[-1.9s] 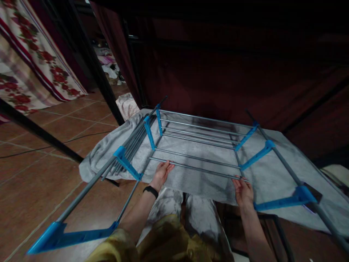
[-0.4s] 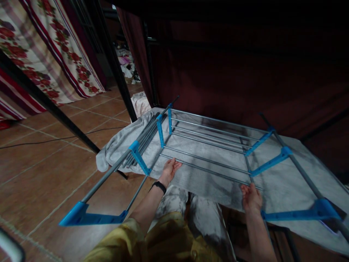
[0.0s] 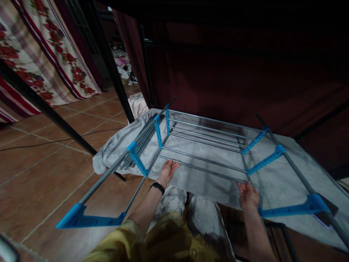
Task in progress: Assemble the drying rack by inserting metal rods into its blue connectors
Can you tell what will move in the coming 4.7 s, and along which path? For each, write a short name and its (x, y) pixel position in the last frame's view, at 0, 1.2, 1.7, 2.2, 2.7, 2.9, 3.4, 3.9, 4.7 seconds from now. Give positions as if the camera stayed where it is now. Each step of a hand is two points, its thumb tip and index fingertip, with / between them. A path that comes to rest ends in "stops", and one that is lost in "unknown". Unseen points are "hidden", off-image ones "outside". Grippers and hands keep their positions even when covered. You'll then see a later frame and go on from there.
gray metal rod: (203, 170) (200, 169) (201, 169) (201, 167) (201, 167) (201, 167) (196, 160) (193, 150) (221, 157)
left hand: (173, 160)/(173, 161) (171, 159)/(173, 160) (169, 159)/(174, 160) (169, 159)/(174, 159) (172, 159)/(173, 159) (173, 158)/(173, 159) (180, 151)/(177, 150) (199, 152)/(196, 148) (191, 163)/(202, 156)
right hand: (246, 181)/(249, 187) (246, 180)/(249, 188) (247, 180)/(249, 188) (246, 178)/(248, 184) (244, 178)/(247, 185) (242, 180)/(244, 182) (240, 183)/(242, 182) (222, 182)/(223, 182) (221, 180)/(221, 177)

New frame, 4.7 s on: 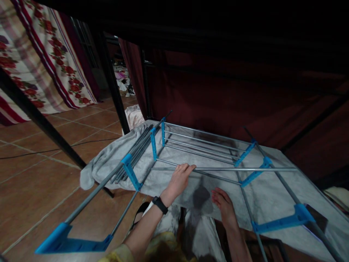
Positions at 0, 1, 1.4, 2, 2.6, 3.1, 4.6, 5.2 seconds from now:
gray metal rod: (215, 169) (191, 183) (192, 183) (194, 181) (195, 179) (195, 179) (199, 179) (199, 181)
left hand: (186, 175)/(197, 169) (184, 183)/(188, 184) (181, 181)/(187, 179) (177, 179)/(181, 176) (176, 178)/(178, 175) (175, 177)/(177, 175) (164, 172)/(164, 168) (161, 170)/(155, 167)
right hand: (217, 193)/(217, 191) (230, 194)/(230, 195) (229, 196)/(231, 196) (232, 191)/(234, 193) (236, 187)/(239, 193) (235, 187)/(237, 190) (238, 189)/(240, 194) (238, 191)/(240, 193)

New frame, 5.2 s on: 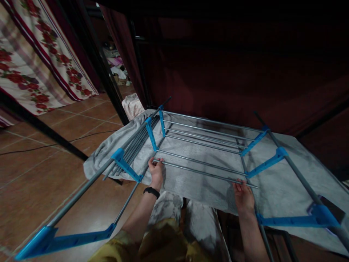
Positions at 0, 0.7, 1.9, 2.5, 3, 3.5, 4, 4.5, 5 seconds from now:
left hand: (161, 161)/(154, 158) (163, 161)/(161, 163) stops

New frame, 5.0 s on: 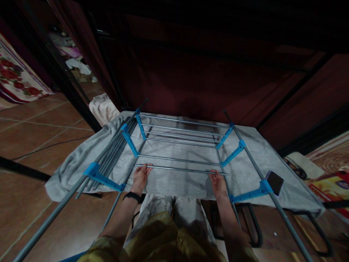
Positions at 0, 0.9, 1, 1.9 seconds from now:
left hand: (147, 164)/(145, 166) (158, 171)/(160, 170) (157, 171)/(161, 167) (153, 170)/(156, 166)

